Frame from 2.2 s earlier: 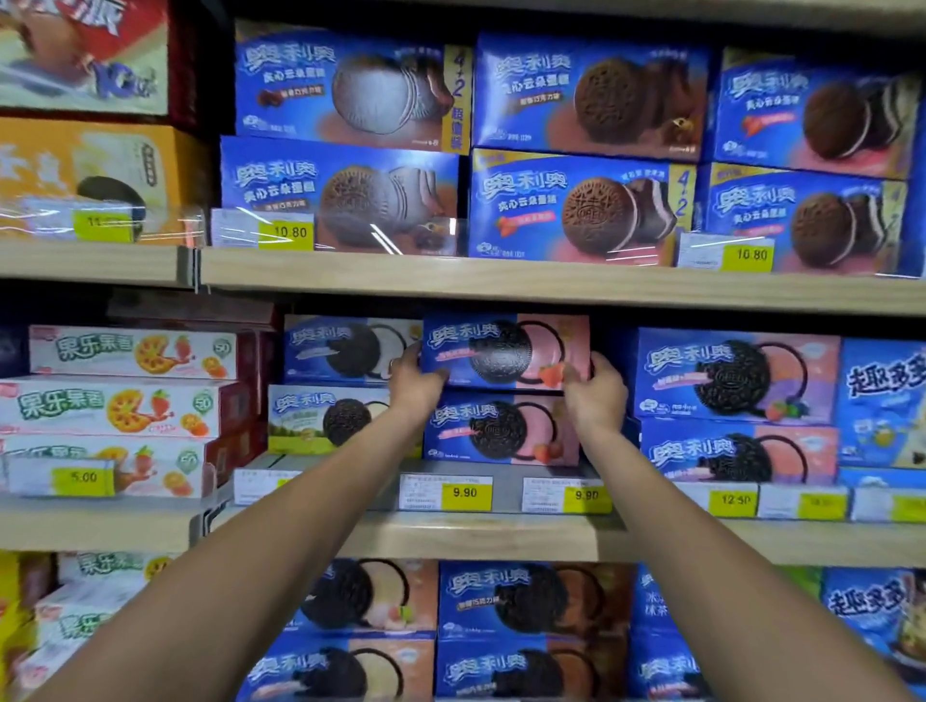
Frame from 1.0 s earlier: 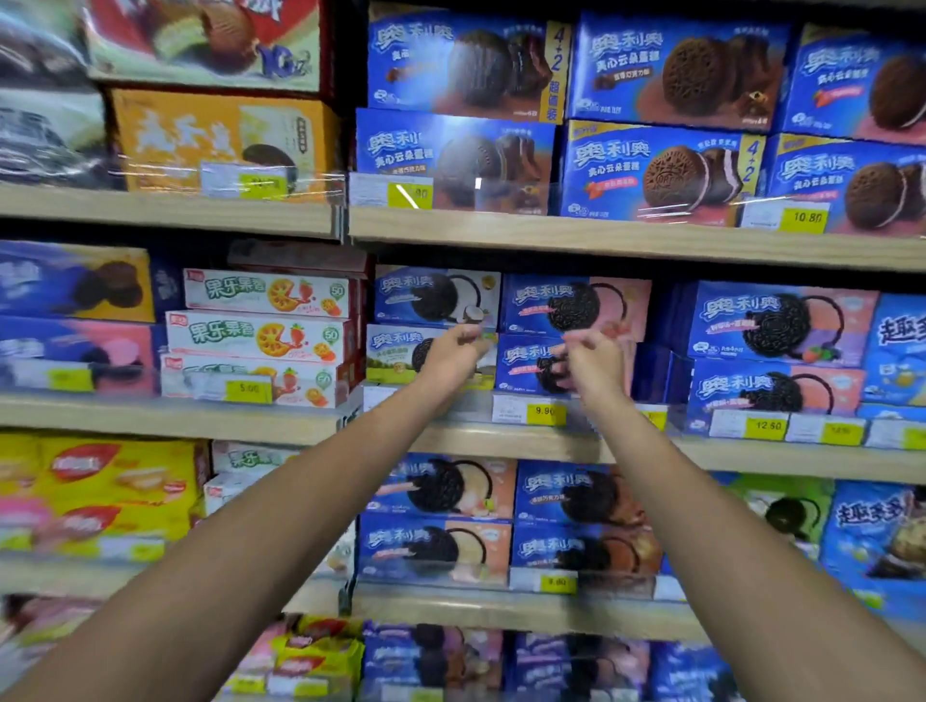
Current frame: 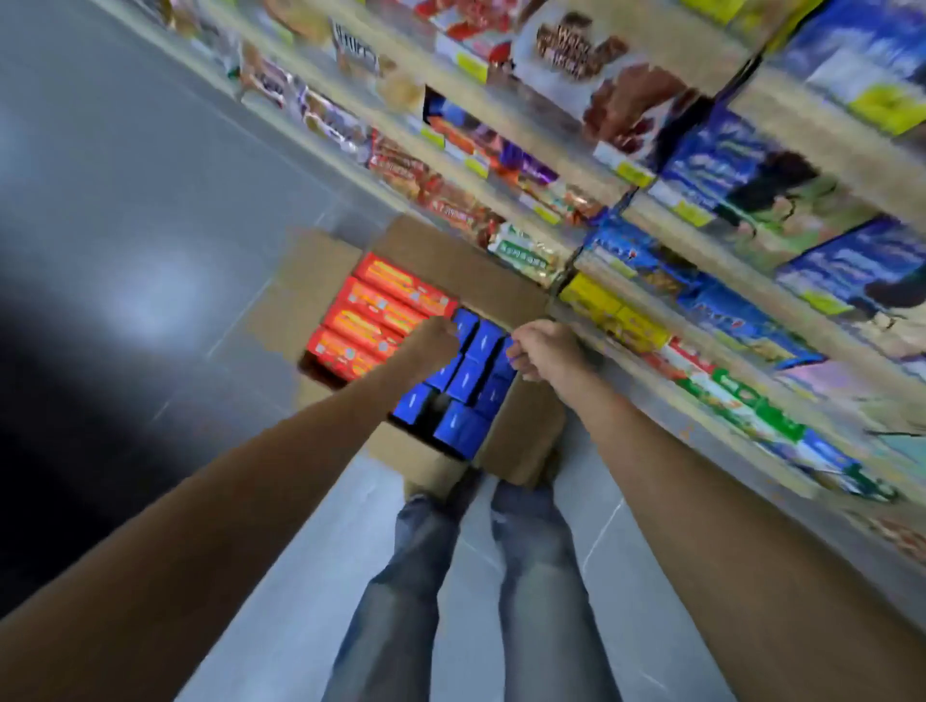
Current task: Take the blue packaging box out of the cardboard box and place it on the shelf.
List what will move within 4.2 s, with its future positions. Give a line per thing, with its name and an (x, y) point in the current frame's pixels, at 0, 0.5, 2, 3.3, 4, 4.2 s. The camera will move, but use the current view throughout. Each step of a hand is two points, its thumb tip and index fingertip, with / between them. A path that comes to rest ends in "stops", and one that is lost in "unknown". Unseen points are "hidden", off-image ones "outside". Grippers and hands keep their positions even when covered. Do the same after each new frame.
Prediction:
left hand: (464, 340)/(447, 354) (447, 435)/(438, 427) (458, 421)/(433, 409) unknown
right hand: (518, 335)/(512, 342) (480, 431)/(480, 439) (501, 432)/(496, 426) unknown

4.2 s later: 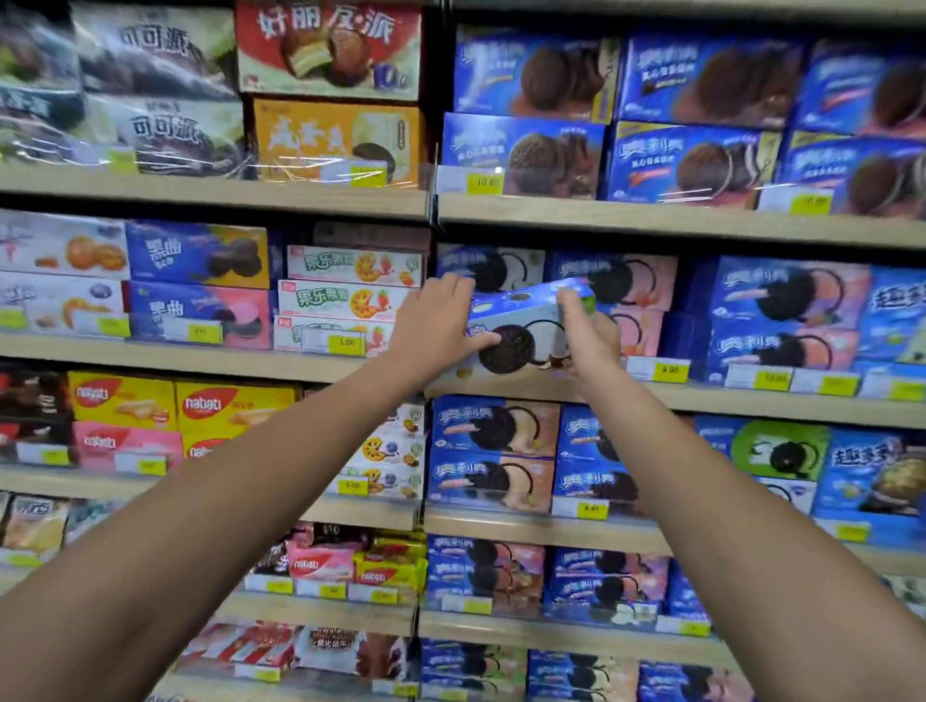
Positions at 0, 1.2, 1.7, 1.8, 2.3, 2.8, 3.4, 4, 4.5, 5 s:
pale blue coconut Oreo box: (518, 336) (493, 270) stops
left hand: (498, 330)/(469, 278) (460, 292)/(435, 268) (454, 293)/(445, 273) (455, 294)/(445, 274) (490, 309)/(492, 279) (522, 322)/(517, 294) (477, 314)/(477, 304) (318, 696)/(324, 698) outside outside
right hand: (560, 289)/(558, 320) (538, 290)/(553, 280) (532, 291)/(546, 276) (533, 292)/(545, 275) (560, 296)/(568, 285) (577, 313)/(582, 292) (524, 312)/(512, 306) (366, 636)/(357, 647) outside outside

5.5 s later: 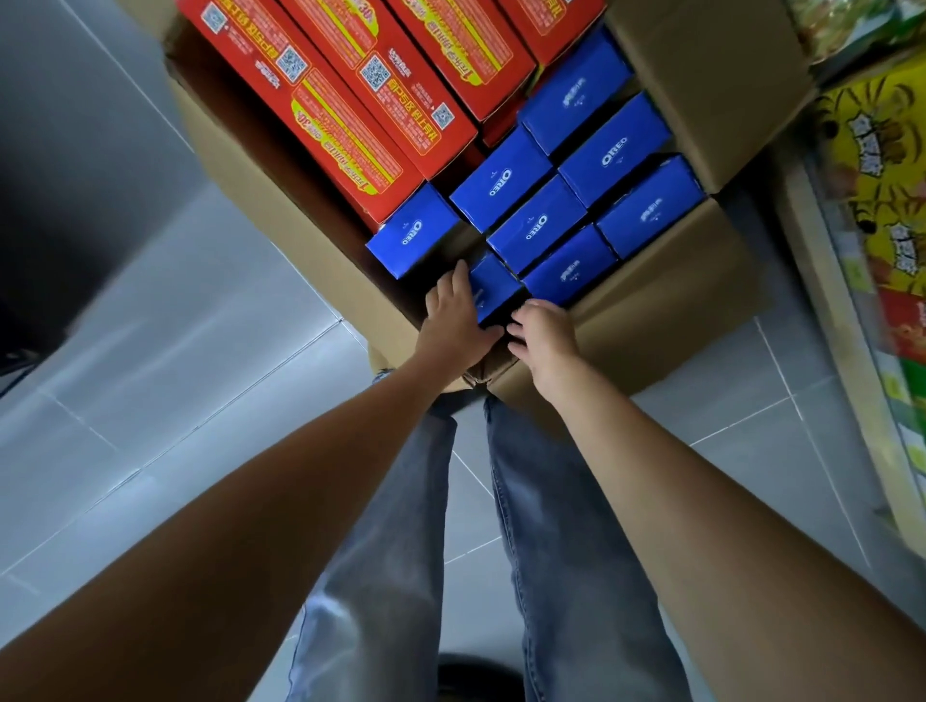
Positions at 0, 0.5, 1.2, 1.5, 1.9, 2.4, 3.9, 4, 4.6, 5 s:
left hand: (501, 329)/(459, 262) (490, 331)/(460, 281) unknown
right hand: (519, 320)/(513, 305) (541, 324)/(523, 325) unknown

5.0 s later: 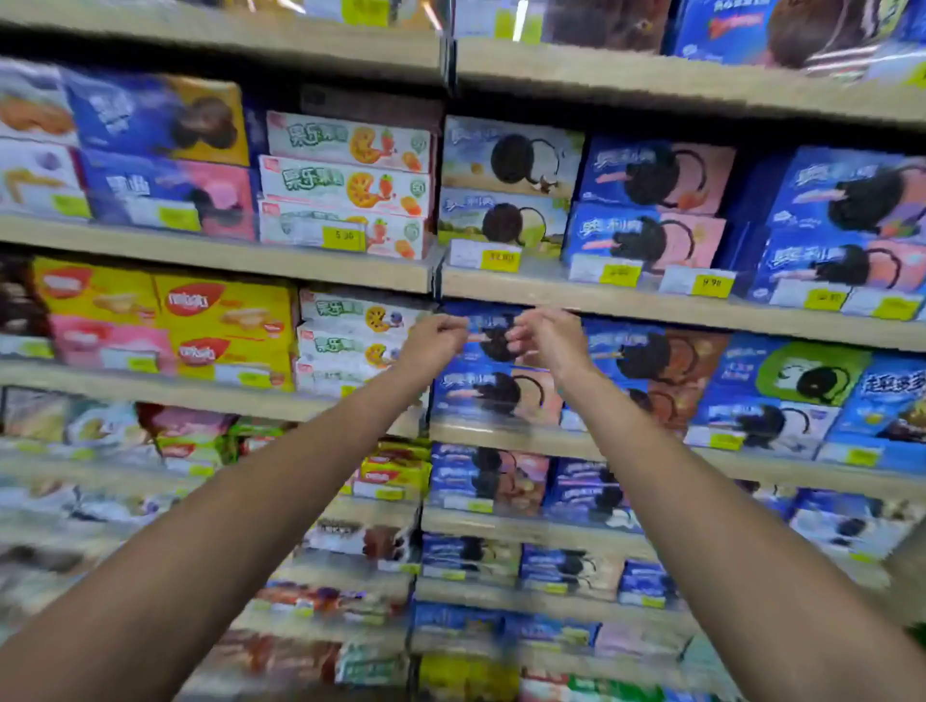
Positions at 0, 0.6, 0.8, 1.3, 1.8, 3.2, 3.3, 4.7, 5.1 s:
green and pale blue Oreo box: outside outside outside outside outside outside (372, 698) (534, 216) (515, 237)
left hand: (468, 334)/(472, 327) outside outside outside outside (354, 700)/(349, 665) (362, 651)/(354, 629) (475, 223)/(455, 205) (509, 219)/(500, 178)
right hand: (525, 327)/(516, 327) outside outside outside outside (344, 686)/(370, 633) (352, 631)/(388, 575) (577, 190)/(600, 197) (601, 193)/(604, 190)

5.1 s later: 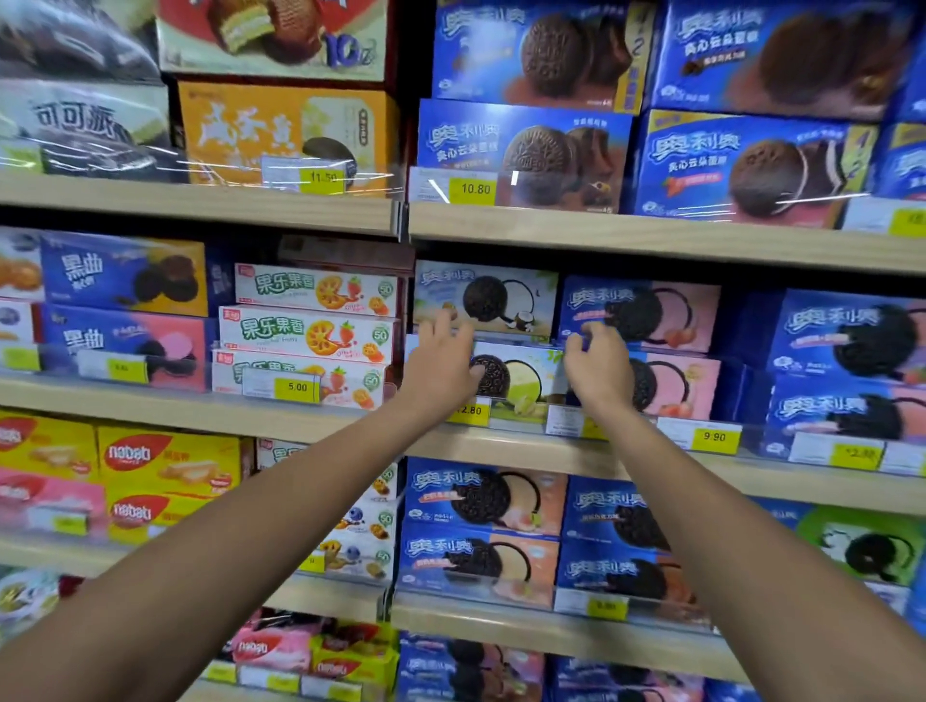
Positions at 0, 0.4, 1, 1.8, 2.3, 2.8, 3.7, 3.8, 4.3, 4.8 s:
green and pale blue Oreo box: (489, 379) (485, 380) (478, 377) (471, 368) stops
left hand: (479, 364)/(469, 322) (495, 366)/(492, 332) (490, 358)/(481, 325) (497, 366)/(488, 334) (406, 595)/(402, 550) outside outside outside outside outside
right hand: (579, 335)/(584, 328) (590, 367)/(597, 337) (602, 375)/(610, 341) (591, 367)/(594, 341) (466, 565)/(475, 533) outside outside outside outside outside

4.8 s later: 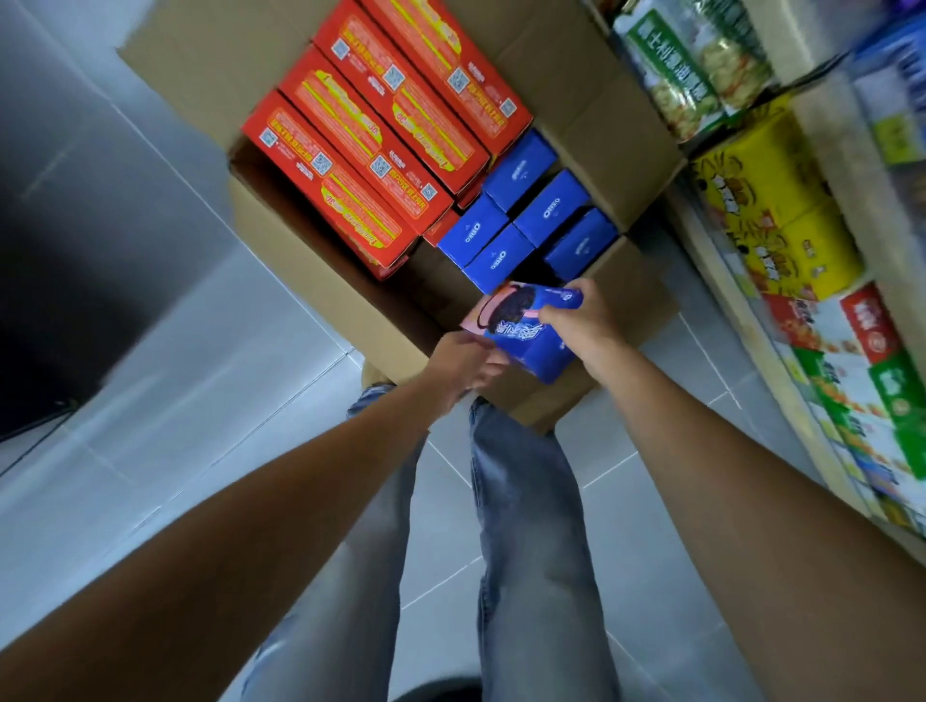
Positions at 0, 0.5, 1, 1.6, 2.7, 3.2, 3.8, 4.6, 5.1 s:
blue and pink Oreo box: (524, 327) (694, 457) hidden hidden hidden hidden hidden hidden hidden
left hand: (487, 359)/(497, 349) (776, 399)/(780, 245) unknown
right hand: (536, 313)/(558, 296) (798, 379)/(837, 238) unknown

